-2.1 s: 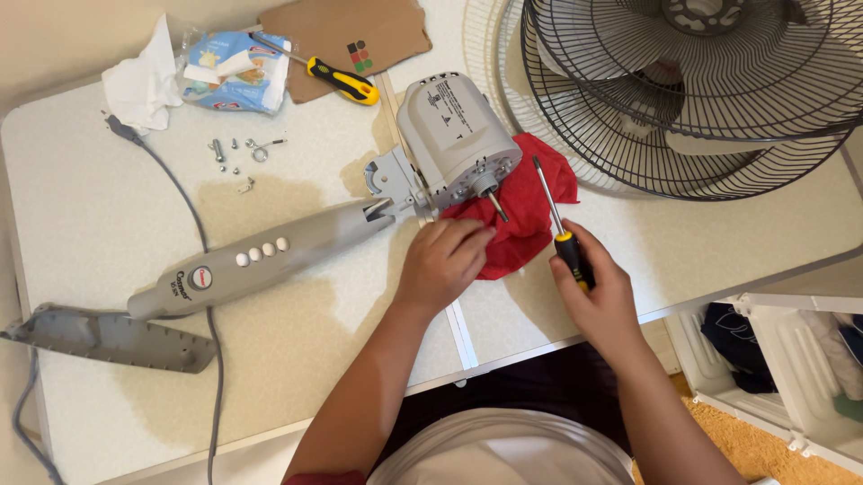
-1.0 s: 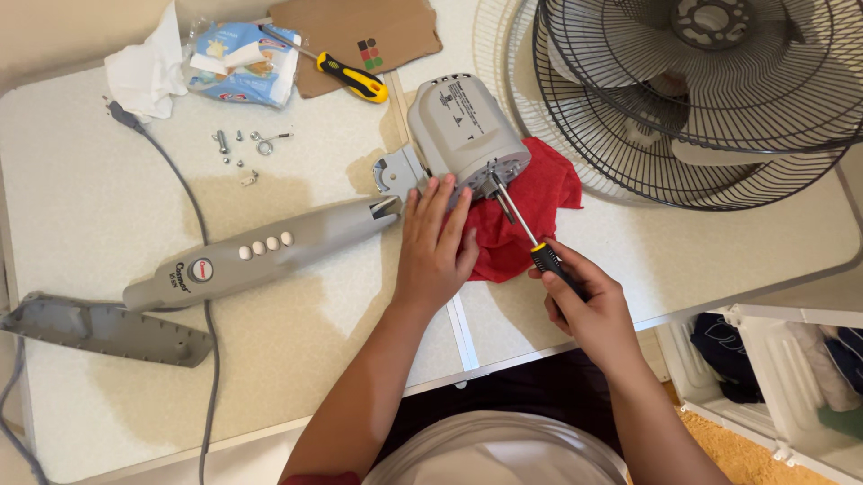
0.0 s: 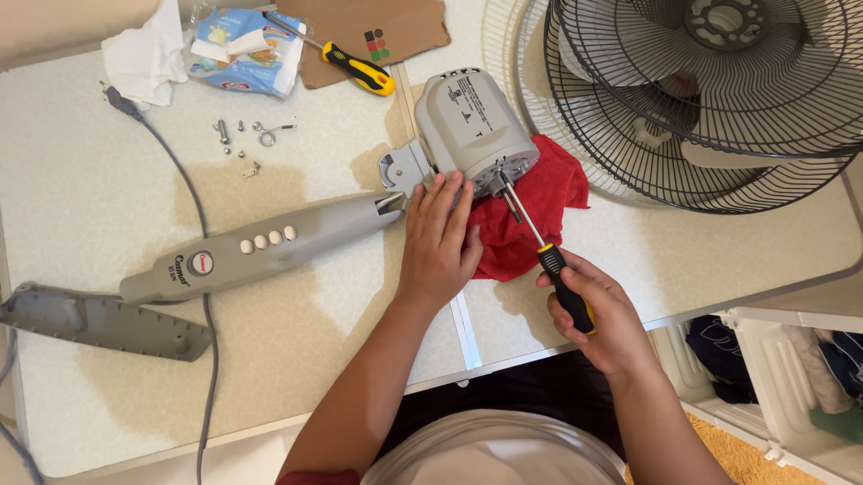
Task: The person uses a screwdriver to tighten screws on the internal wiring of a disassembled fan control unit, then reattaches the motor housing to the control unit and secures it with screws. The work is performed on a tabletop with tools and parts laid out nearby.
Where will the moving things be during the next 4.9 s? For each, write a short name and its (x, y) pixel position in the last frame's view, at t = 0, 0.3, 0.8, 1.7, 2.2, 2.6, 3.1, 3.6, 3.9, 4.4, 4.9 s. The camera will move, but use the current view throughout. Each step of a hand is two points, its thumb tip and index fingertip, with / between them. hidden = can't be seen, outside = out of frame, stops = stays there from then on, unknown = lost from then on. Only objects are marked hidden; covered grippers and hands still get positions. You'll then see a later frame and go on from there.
left hand: (472, 227)/(469, 184) (470, 227)/(464, 182) (470, 226)/(465, 182) (469, 224)/(465, 179) (467, 223)/(464, 181) (479, 223)/(469, 181) (521, 99)/(513, 74) (517, 87)/(511, 87) stops
right hand: (570, 271)/(546, 255) (573, 270)/(547, 256) (574, 272)/(547, 263) (576, 273)/(554, 278) (563, 272)/(543, 275) (565, 269)/(534, 264) (562, 265)/(526, 264) (567, 266)/(537, 262) (561, 267)/(543, 278) (546, 271)/(534, 271) (552, 283)/(572, 236)

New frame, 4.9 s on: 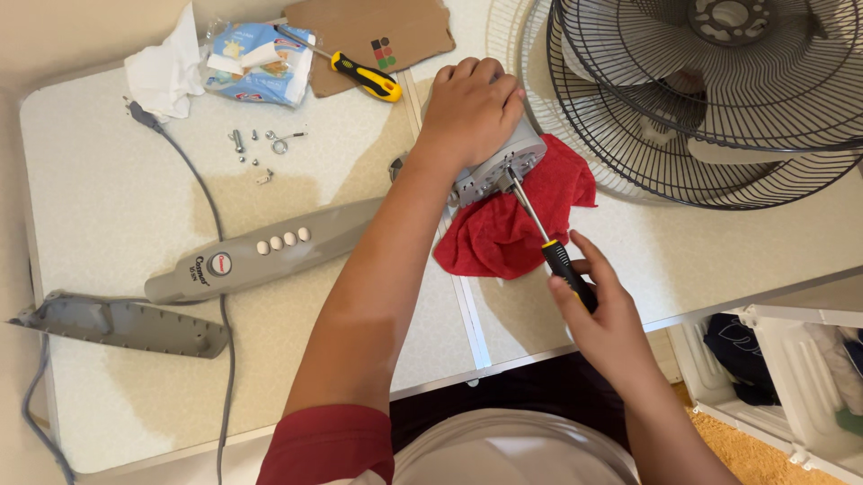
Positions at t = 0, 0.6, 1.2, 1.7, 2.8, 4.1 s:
right hand: (556, 284)/(574, 238) (557, 283)/(587, 232) (566, 283)/(591, 234) (581, 270)/(572, 234) (559, 285)/(589, 233) (554, 283)/(553, 240)

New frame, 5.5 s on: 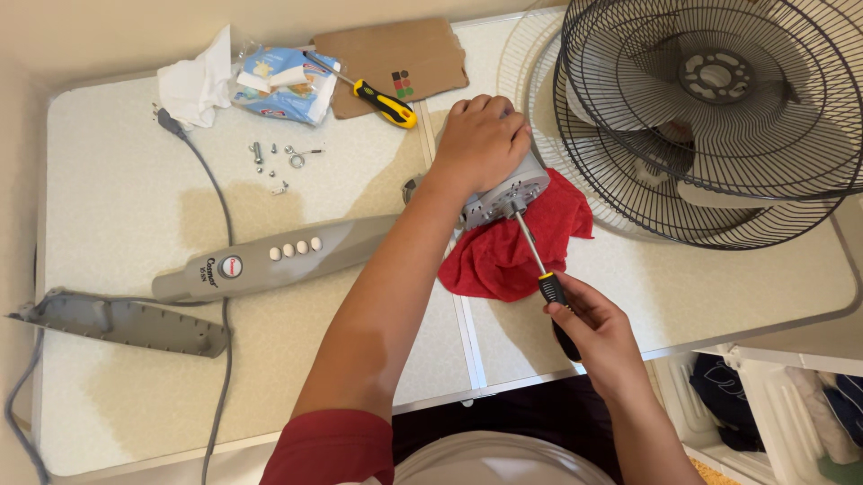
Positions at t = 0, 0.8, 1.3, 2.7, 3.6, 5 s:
black and yellow screwdriver: (550, 286) (552, 280) (551, 279) (557, 280) (557, 278) (564, 272)
right hand: (553, 307)/(552, 278) (561, 298)/(552, 269) (561, 297)/(549, 269) (575, 291)/(545, 288) (574, 299)/(557, 277) (584, 316)/(616, 276)

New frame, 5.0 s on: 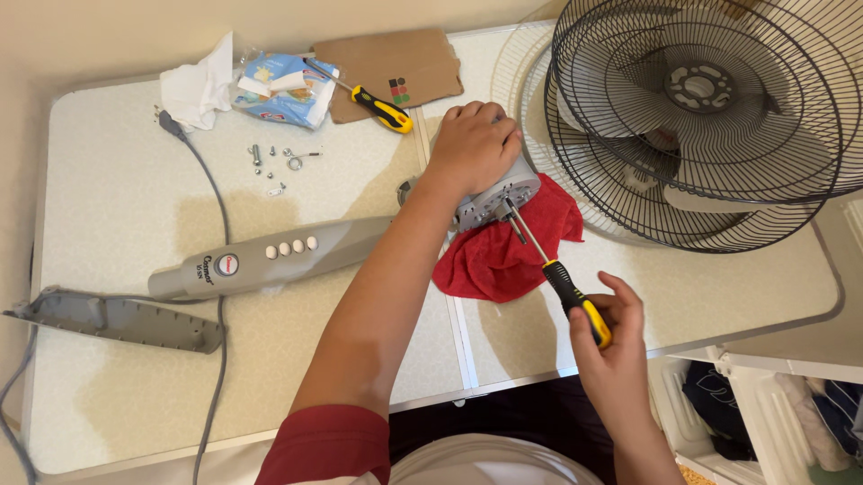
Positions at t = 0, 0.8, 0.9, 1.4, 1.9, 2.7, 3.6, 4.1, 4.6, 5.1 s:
right hand: (575, 314)/(605, 275) (577, 307)/(589, 265) (559, 320)/(589, 272) (580, 306)/(597, 265) (551, 314)/(587, 263) (569, 309)/(613, 266) (541, 319)/(572, 269) (544, 319)/(575, 273) (566, 305)/(566, 266) (544, 310)/(564, 267)

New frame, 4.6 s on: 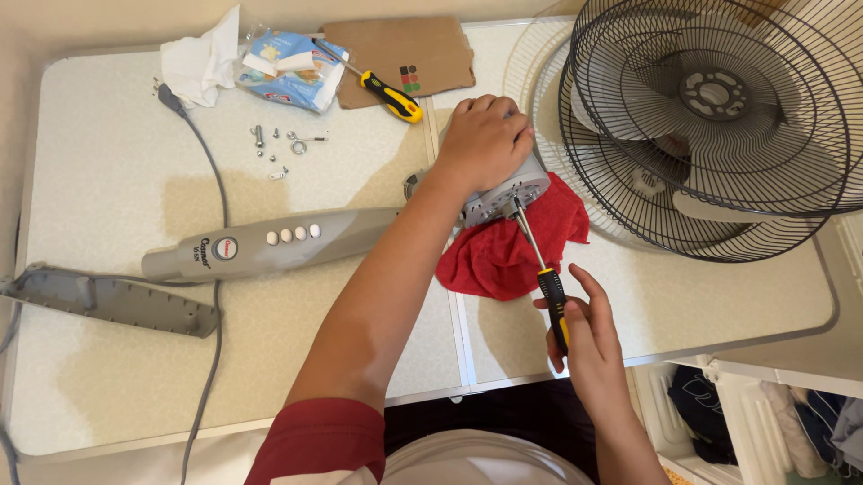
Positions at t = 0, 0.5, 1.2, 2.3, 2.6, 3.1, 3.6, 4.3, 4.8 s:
right hand: (570, 306)/(572, 268) (548, 310)/(569, 268) (540, 310)/(556, 269) (559, 303)/(545, 275) (546, 312)/(559, 274) (539, 306)/(529, 283) (555, 308)/(549, 278) (565, 298)/(552, 271) (559, 299)/(553, 273)

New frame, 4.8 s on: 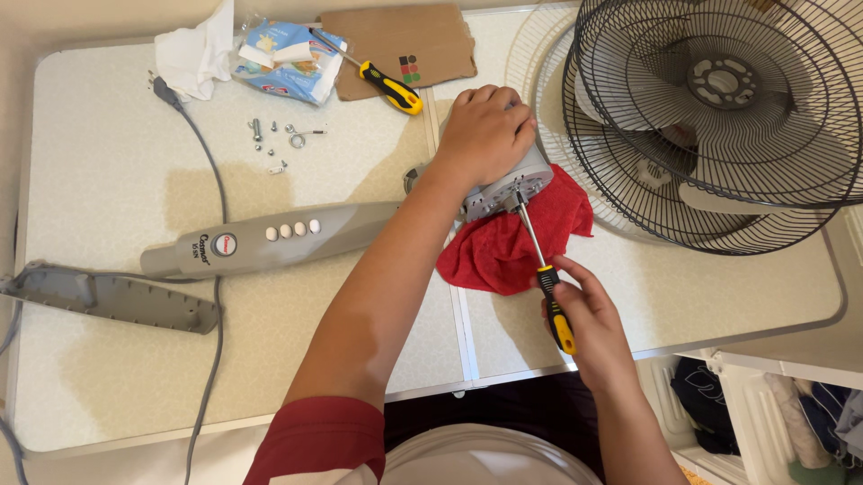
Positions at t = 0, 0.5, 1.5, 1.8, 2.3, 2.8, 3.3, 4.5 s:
black and yellow screwdriver: (547, 279) (545, 280) (540, 279) (540, 278) (549, 275) (557, 272) (561, 269) (570, 264)
right hand: (559, 289)/(554, 263) (546, 296)/(550, 262) (538, 291)/(542, 255) (547, 285)/(543, 257) (558, 305)/(551, 262) (577, 292)/(589, 256) (595, 303)/(598, 265) (572, 309)/(629, 265)

